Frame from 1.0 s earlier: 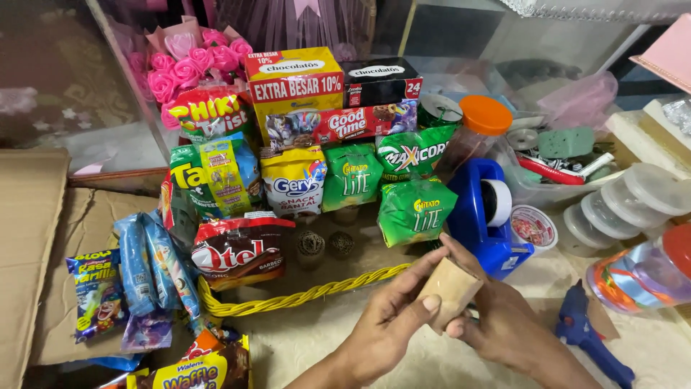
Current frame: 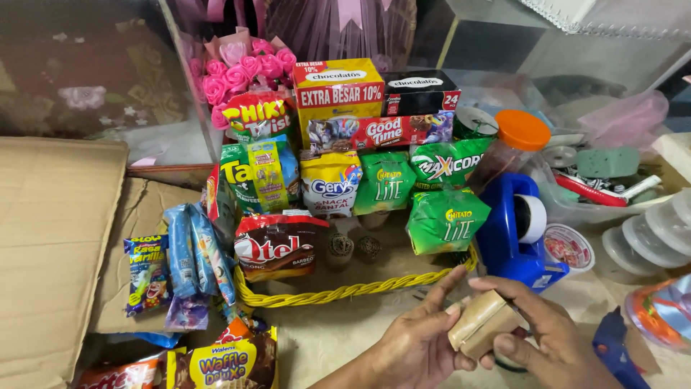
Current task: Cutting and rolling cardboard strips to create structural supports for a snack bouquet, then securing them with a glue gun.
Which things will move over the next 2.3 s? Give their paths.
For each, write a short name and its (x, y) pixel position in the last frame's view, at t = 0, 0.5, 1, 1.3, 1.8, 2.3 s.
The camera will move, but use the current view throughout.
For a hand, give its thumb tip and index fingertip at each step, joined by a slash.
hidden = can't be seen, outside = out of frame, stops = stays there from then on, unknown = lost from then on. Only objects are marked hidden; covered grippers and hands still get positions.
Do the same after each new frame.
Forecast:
long rolled cardboard cylinder: (484, 324) (391, 327) (363, 332) (362, 333) (363, 331) (357, 328)
short rolled cardboard cylinder: (368, 250) (368, 250) (368, 250) (378, 262) (397, 285) (389, 307)
left hand: (457, 309)/(465, 270) (377, 359)/(361, 304) (354, 357)/(352, 300) (363, 353)/(357, 305) (358, 355)/(358, 312) (352, 353)/(351, 308)
right hand: (493, 339)/(472, 283) (383, 350)/(386, 311) (376, 301)/(366, 279) (369, 265)/(369, 243) (415, 306)/(409, 275) (390, 325)/(387, 296)

